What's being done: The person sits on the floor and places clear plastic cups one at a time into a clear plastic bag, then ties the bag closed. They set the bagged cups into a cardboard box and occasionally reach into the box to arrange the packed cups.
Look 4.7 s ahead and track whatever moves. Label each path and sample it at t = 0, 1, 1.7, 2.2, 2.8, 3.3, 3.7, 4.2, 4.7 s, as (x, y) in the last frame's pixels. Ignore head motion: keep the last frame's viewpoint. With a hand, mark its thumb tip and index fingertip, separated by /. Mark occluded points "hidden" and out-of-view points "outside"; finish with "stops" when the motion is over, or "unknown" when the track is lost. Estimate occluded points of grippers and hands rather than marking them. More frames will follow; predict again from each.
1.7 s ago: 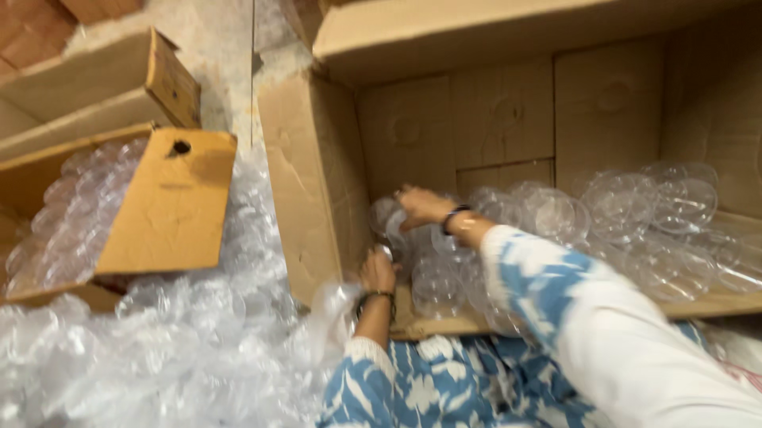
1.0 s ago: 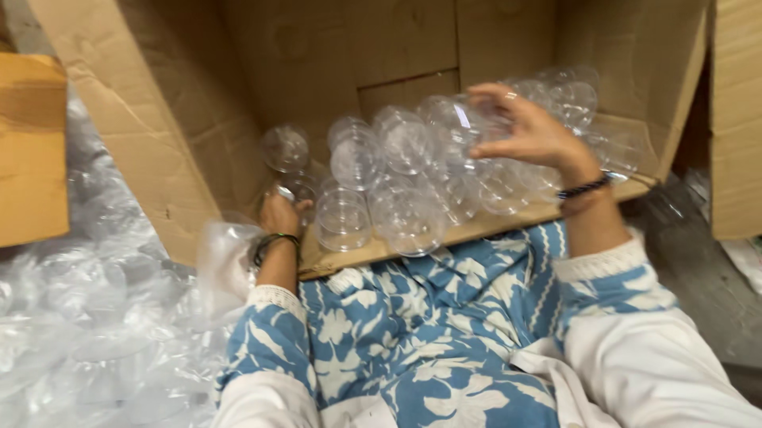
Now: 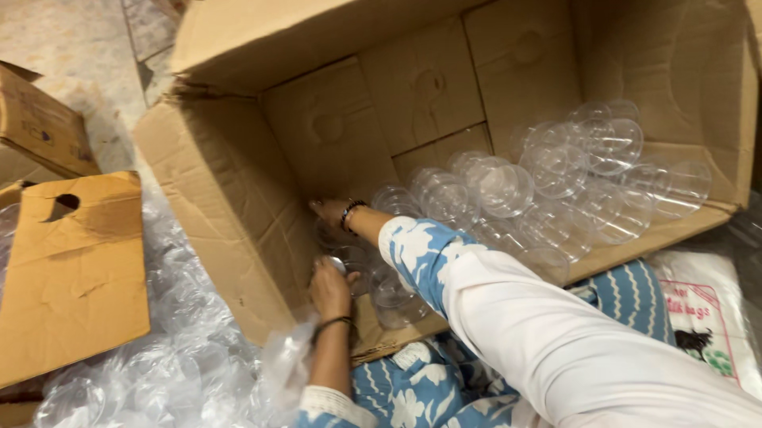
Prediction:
clear plastic bag: (286, 363) (288, 332) outside outside outside outside outside (396, 328) (409, 410)
small crumpled white cloth: (337, 264) (299, 228) (285, 383) (295, 408) (303, 419) (303, 418) (312, 378) (375, 227) (336, 319)
clear plastic cup: (349, 266) (332, 243) (319, 329) (321, 353) (325, 368) (324, 367) (339, 330) (416, 228) (416, 249)
clear plastic cup: (333, 226) hidden (353, 250) (350, 256) (357, 252) (352, 249) (330, 221) (539, 151) (469, 205)
left hand: (350, 266)/(331, 261) (329, 252)/(302, 230) (323, 357)/(303, 338) (324, 383)/(306, 362) (322, 397)/(314, 372) (320, 395)/(314, 371) (336, 354)/(323, 337) (411, 233)/(383, 221) (358, 299)/(368, 285)
right hand: (320, 224)/(303, 200) (582, 242)/(593, 199) (367, 309)/(354, 291) (340, 255)/(341, 249) (346, 251)/(337, 239) (345, 248)/(331, 232) (327, 222)/(321, 183) (539, 179)/(550, 112) (468, 215)/(468, 168)

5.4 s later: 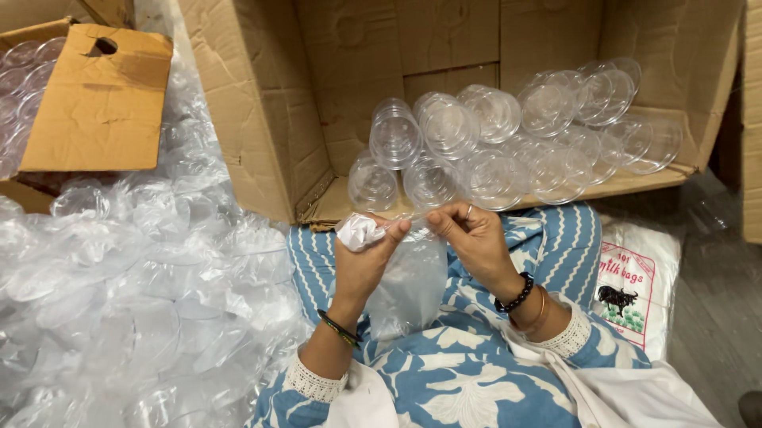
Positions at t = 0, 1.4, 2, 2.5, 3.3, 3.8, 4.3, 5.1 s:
clear plastic bag: (407, 283) (424, 288) (391, 233) (386, 304) (345, 260) (397, 277) (408, 287) (434, 243)
small crumpled white cloth: (358, 232) (364, 263) (344, 258) (331, 255) (306, 233) (361, 224) (386, 236) (381, 216)
left hand: (404, 225)/(393, 225) (374, 262)/(391, 266) (397, 211)/(398, 204) (345, 267)/(345, 242) (327, 217)/(339, 200) (404, 215)/(398, 214) (408, 227)/(415, 239) (399, 203)/(405, 207)
right hand: (434, 216)/(430, 217) (473, 229)/(473, 234) (462, 192)/(466, 203) (420, 227)/(421, 223) (419, 211)/(422, 165) (436, 211)/(430, 206) (440, 221)/(435, 227) (472, 203)/(469, 200)

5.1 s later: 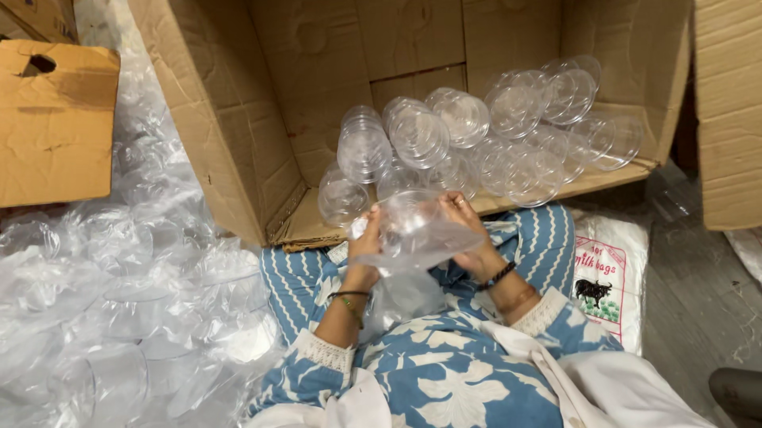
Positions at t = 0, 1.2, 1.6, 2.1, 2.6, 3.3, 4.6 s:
clear plastic bag: (413, 250) (318, 255) (390, 230) (417, 256) (423, 277) (418, 285) (358, 305)
small crumpled white cloth: (358, 226) (270, 247) (340, 218) (367, 236) (376, 235) (375, 242) (342, 250)
left hand: (375, 212)/(382, 214) (284, 221)/(299, 196) (352, 190)/(379, 172) (413, 226)/(396, 233) (415, 231)/(403, 238) (409, 230)/(408, 243) (357, 265)/(362, 253)
right hand: (449, 206)/(445, 204) (476, 201)/(504, 146) (415, 208)/(416, 179) (437, 221)/(433, 215) (438, 225)/(436, 231) (426, 233)/(426, 242) (411, 235)/(407, 232)

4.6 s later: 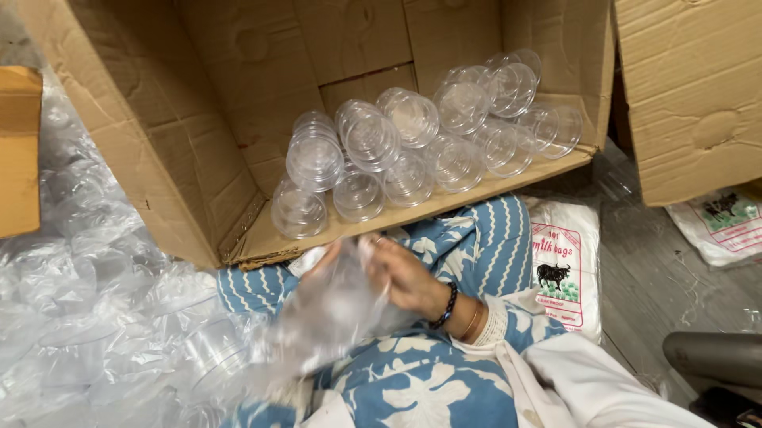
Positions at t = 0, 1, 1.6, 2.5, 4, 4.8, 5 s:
clear plastic bag: (327, 315) (192, 300) (220, 313) (221, 316) (214, 321) (205, 326) (210, 320)
small crumpled white cloth: (307, 260) (257, 217) (278, 228) (274, 237) (268, 246) stops
clear plastic cup: (462, 106) (463, 99) (462, 100) (424, 127) stops
clear plastic cup: (510, 89) (510, 89) (510, 89) (503, 81) (318, 227) stops
clear plastic cup: hidden hidden hidden hidden (510, 68) (475, 138) (435, 185)
left hand: (325, 274)/(329, 261) (289, 222)/(270, 224) (304, 224)/(287, 218) (301, 231)/(286, 233) (292, 238)/(285, 238) stops
right hand: (374, 239)/(370, 236) (447, 137)/(450, 87) (449, 127)/(448, 77) (475, 111)/(504, 57) (376, 236)/(390, 177) (468, 178)/(487, 115) (437, 200)/(452, 146)

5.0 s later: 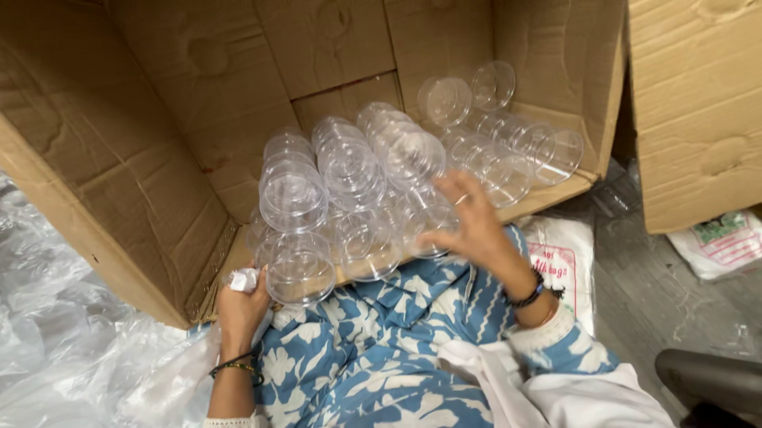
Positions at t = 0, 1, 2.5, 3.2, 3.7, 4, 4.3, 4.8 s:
clear plastic bag: (185, 369) (198, 373) (192, 364) (187, 360) (195, 353) (192, 355) (187, 357) (184, 360)
small crumpled white cloth: (243, 281) (250, 278) (247, 266) (244, 256) (248, 257) (245, 259) (244, 262) (240, 265)
clear plastic cup: (445, 102) (401, 173) (381, 192) stops
clear plastic cup: (555, 155) (555, 155) (560, 148) (552, 144) (548, 154) (492, 193) (484, 206) (484, 206)
clear plastic cup: hidden hidden hidden hidden hidden (528, 141) (529, 138) (514, 125)
left hand: (268, 269)/(259, 264) (273, 266)/(263, 262) (271, 259)/(261, 255) (269, 249)/(257, 246) (270, 251)/(259, 247) (269, 252)/(258, 251) stops
right hand: (428, 228)/(444, 170) (393, 215)/(405, 146) (507, 151)/(547, 105) (517, 134)/(568, 115) (519, 151)/(573, 142) (498, 197)/(521, 176) (517, 128)/(563, 116) (492, 138)/(522, 106)

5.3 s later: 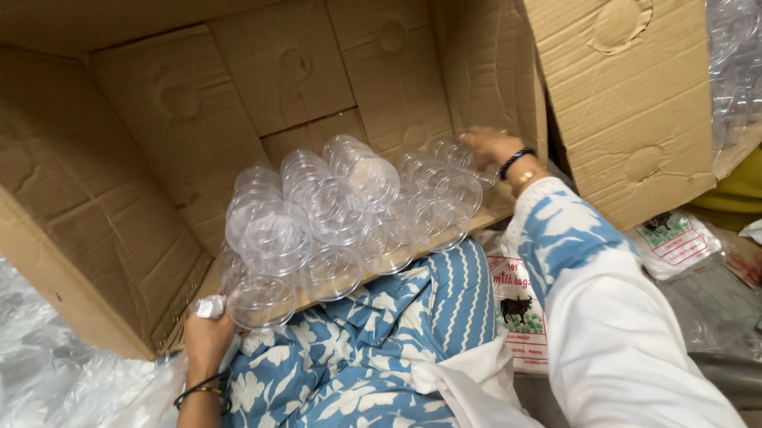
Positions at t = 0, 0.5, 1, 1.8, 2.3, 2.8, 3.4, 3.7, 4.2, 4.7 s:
clear plastic bag: (155, 398) (144, 409) (155, 401) (304, 357) (309, 354) (314, 359) (268, 283) (276, 255) (278, 331) outside
small crumpled white cloth: (211, 307) (209, 308) (221, 295) (243, 356) (250, 335) (261, 336) (196, 252) (219, 219) (186, 330) outside
clear plastic cup: (474, 155) (469, 154) (401, 183) (332, 215) stops
left hand: (239, 296)/(227, 292) (238, 297)/(226, 294) (242, 286)/(233, 284) (284, 325)/(285, 326) (298, 320)/(288, 309) (300, 311)/(309, 311) (232, 246)/(238, 238) (242, 195)/(248, 214) (209, 293)/(227, 289) outside
right hand: (480, 174)/(462, 141) (490, 173)/(465, 138) (409, 181)/(414, 148) (335, 301)/(330, 270) (334, 299)/(331, 296) (333, 295)/(333, 304) (330, 215)/(327, 202) (308, 193)/(310, 201) (289, 243)/(293, 247) (196, 365)/(199, 350)

